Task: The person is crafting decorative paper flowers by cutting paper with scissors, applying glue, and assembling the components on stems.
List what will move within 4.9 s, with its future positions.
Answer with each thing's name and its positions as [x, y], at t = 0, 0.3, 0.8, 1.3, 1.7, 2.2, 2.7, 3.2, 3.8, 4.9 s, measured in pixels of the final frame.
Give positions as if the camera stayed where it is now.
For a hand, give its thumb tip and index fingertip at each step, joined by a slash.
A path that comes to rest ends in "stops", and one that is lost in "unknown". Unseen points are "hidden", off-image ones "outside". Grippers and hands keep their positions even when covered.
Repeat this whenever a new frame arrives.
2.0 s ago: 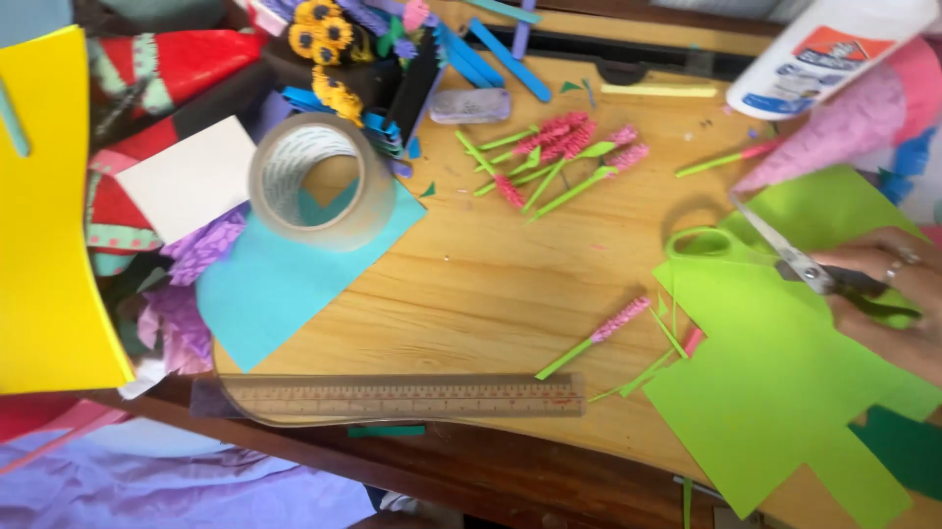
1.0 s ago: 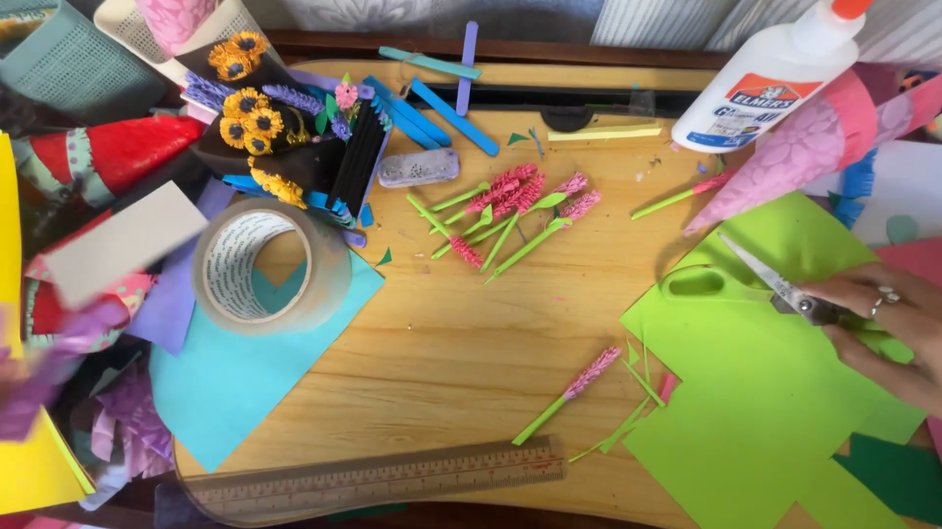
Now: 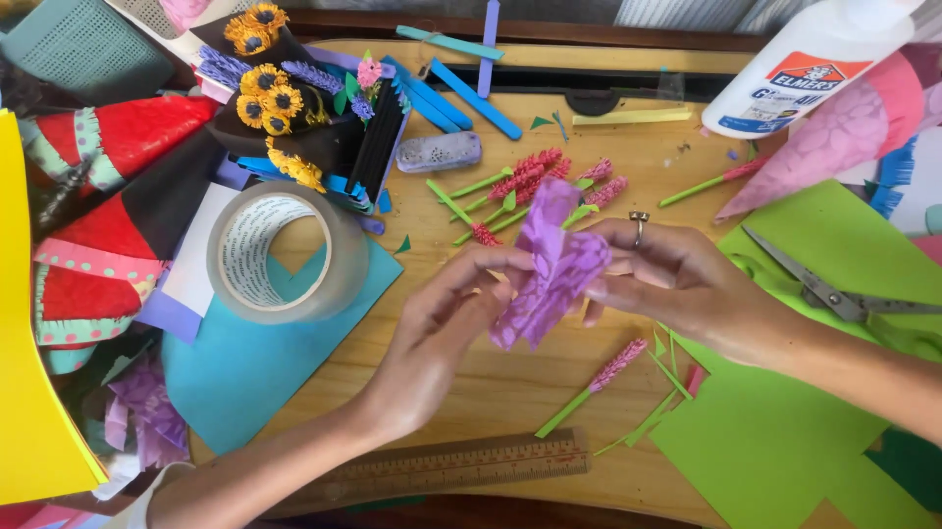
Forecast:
wide purple floral paper piece: [552, 282] [544, 280] [525, 363] [613, 319] [611, 290] [601, 328] [611, 271] [573, 248] [641, 236] [626, 249]
narrow purple floral paper strip: [551, 213] [507, 223] [484, 257] [363, 332] [227, 392] stops
left hand: [502, 295]/[532, 271] [516, 352]/[522, 266] [449, 355]/[469, 287] [371, 355]/[380, 313] [176, 377]/[120, 337] [568, 326]/[567, 326] [598, 310]/[593, 317] [596, 291]/[590, 287] [588, 280]/[599, 245] [616, 276]/[605, 235]
right hand: [599, 299]/[562, 269] [561, 332]/[535, 287] [546, 348]/[525, 348] [628, 290]/[615, 306] [613, 271]/[595, 238] [622, 316]/[608, 279] [620, 279]/[611, 244] [608, 293]/[588, 251] [609, 269]/[595, 276] [609, 285]/[600, 266]

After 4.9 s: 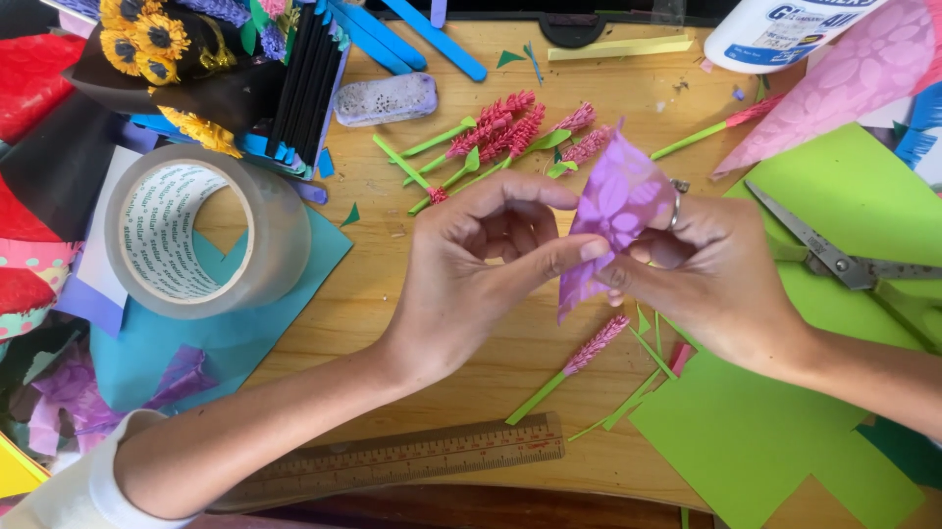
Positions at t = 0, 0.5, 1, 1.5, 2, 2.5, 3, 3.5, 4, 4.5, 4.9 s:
wide purple floral paper piece: [611, 217] [578, 204] [561, 206] [624, 214] [581, 204] [622, 186] [626, 191] [604, 206] [612, 250] [594, 265] [603, 280]
left hand: [595, 258]/[582, 205] [591, 262]/[581, 243] [574, 218]/[587, 210] [612, 251]/[596, 210] [582, 237]/[575, 198] [577, 225]/[577, 184] [597, 245]/[600, 198] [596, 245]/[602, 209] [609, 293]/[624, 258] [608, 284]/[620, 286] [614, 298]/[626, 304]
right hand: [589, 263]/[578, 238] [589, 266]/[574, 242] [575, 285]/[580, 235] [602, 254]/[603, 263] [648, 222]/[623, 210] [614, 243]/[611, 205] [618, 242]/[608, 215] [626, 228]/[615, 194] [629, 227]/[626, 205] [615, 244]/[616, 214] [616, 239]/[642, 201]

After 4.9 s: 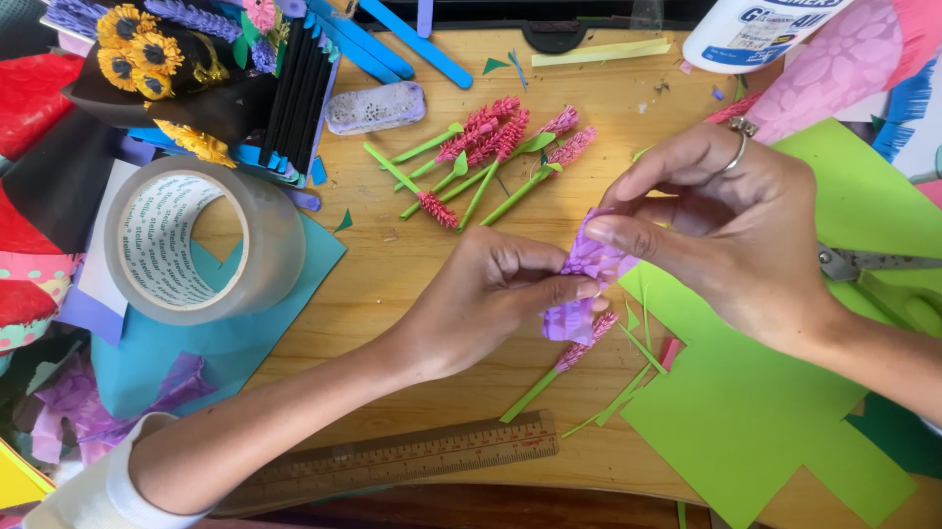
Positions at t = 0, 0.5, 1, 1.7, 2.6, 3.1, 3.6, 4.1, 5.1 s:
wide purple floral paper piece: [586, 276] [587, 290] [594, 285] [553, 210] [555, 230] [579, 221] [583, 197] [601, 179] [583, 237]
narrow purple floral paper strip: [174, 386] [174, 386] [174, 386] [174, 386] [174, 386] [174, 386] [137, 434] [525, 297] [540, 259]
left hand: [596, 293]/[609, 299] [596, 298]/[615, 312] [590, 311]/[585, 342] [555, 234]/[564, 216] [555, 239]/[554, 210] [206, 405]/[219, 374] [175, 430]/[164, 397] [518, 325]/[500, 306] [569, 306]/[571, 276]
right hand: [597, 236]/[620, 198] [598, 239]/[606, 194] [594, 241]/[620, 197] [618, 228]/[587, 175] [572, 273]/[562, 263] [586, 267]/[580, 246] [585, 245]/[593, 224] [601, 230]/[606, 208] [582, 285]/[579, 261]

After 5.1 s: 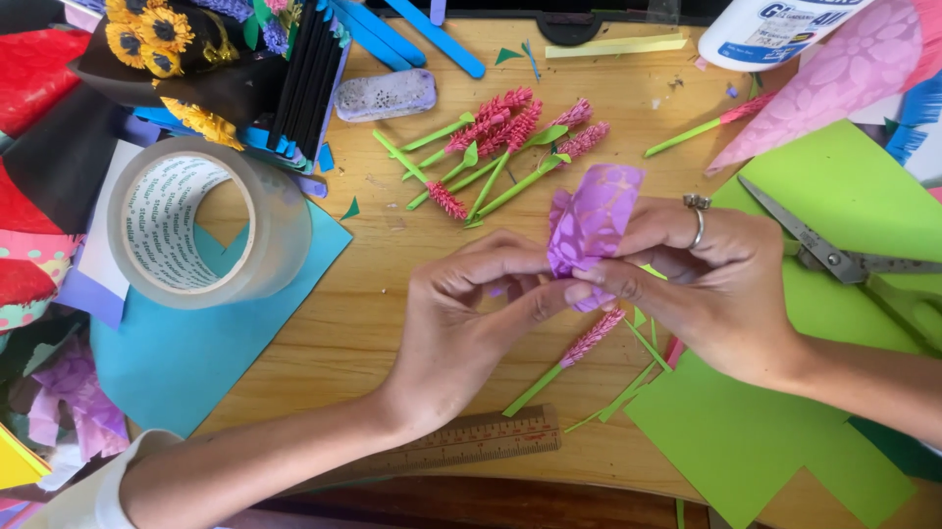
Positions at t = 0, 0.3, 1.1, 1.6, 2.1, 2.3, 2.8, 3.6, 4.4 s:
wide purple floral paper piece: [596, 228] [512, 169] [543, 226] [607, 213] [85, 316] [29, 366] [571, 331] [555, 238] [474, 265]
narrow purple floral paper strip: [552, 250] [540, 247] [572, 210] [555, 223] [535, 247] [529, 251] [543, 243] hidden [512, 238]
left hand: [581, 297]/[584, 267] [510, 247]/[510, 233] [530, 287]/[525, 265] [575, 285]/[583, 278] [189, 330]/[200, 326] [112, 361]/[140, 365] [497, 323]/[496, 336] [495, 309]/[504, 305] [480, 327]/[482, 314]
right hand: [593, 277]/[591, 253] [606, 245]/[571, 236] [568, 302]/[543, 261] [588, 266]/[577, 253] [562, 272]/[541, 261] [573, 271]/[547, 254] [585, 305]/[555, 274] [601, 326]/[593, 260] [671, 207]/[667, 181]

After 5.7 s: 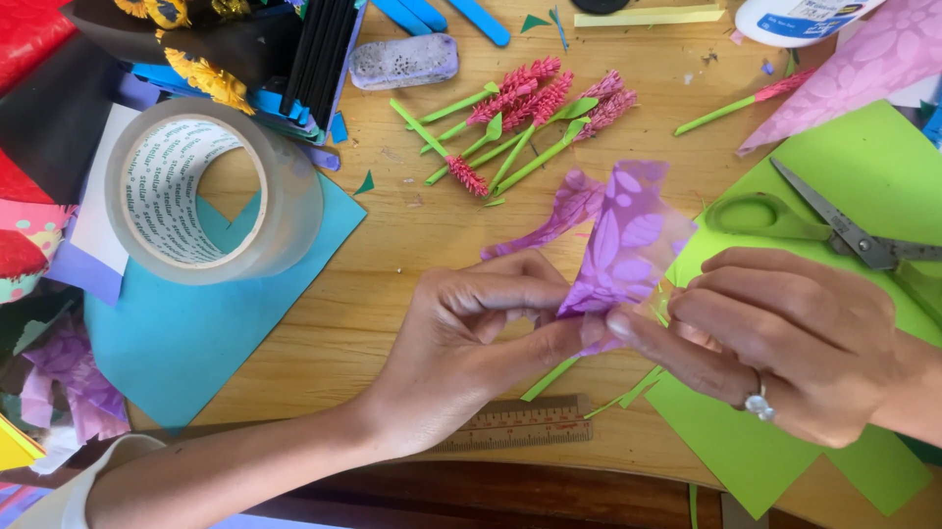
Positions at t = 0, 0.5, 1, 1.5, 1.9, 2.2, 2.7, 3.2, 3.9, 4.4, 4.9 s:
wide purple floral paper piece: [621, 253] [632, 257] [603, 240] [598, 253] [610, 258] [605, 261] [591, 235] [618, 258] [633, 287] [637, 209] [648, 199]
left hand: [602, 340]/[609, 316] [589, 320]/[606, 303] [559, 294]/[569, 267] [555, 294]/[571, 268] [598, 329]/[608, 297] [578, 276]/[586, 259] [579, 287]/[587, 273] [607, 318]/[600, 288] [621, 355]/[618, 324] [585, 282]/[591, 261] [596, 284]/[600, 259]
right hand: [614, 321]/[661, 316] [630, 338]/[640, 340] [674, 296]/[687, 290] [650, 383]/[654, 268] [623, 297]/[614, 272] [617, 300]/[618, 282] [652, 286]/[616, 256] [636, 292]/[614, 266] [613, 359]/[591, 230] [663, 262]/[654, 239] [665, 255]/[669, 225]

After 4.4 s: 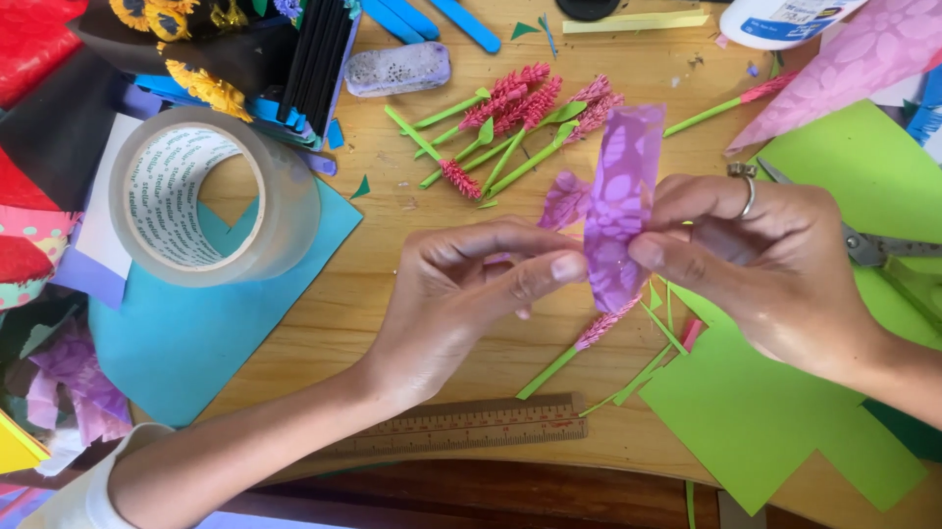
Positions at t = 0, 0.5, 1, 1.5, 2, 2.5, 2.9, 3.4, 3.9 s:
wide purple floral paper piece: [623, 206] [633, 196] [603, 248] [530, 307] [523, 288] [492, 290] [491, 272] [499, 240] [599, 162]
narrow purple floral paper strip: [564, 203] [564, 203] [564, 203] [564, 203] [513, 194] [574, 269] [545, 259] [537, 257] [638, 147]
left hand: [571, 276]/[577, 256] [582, 278]/[585, 254] [572, 300]/[566, 288] [498, 401]/[519, 375] [455, 399]/[497, 333] [463, 384]/[496, 312] [440, 373]/[497, 301] [486, 329]/[502, 298] [550, 169]/[527, 180]
right hand: [649, 257]/[639, 235] [650, 251]/[653, 221] [611, 288]/[601, 241] [536, 321]/[517, 301] [584, 231]/[560, 215] [628, 301]/[601, 278] [602, 302]/[567, 278] [584, 264]/[555, 264] [640, 213]/[625, 206]

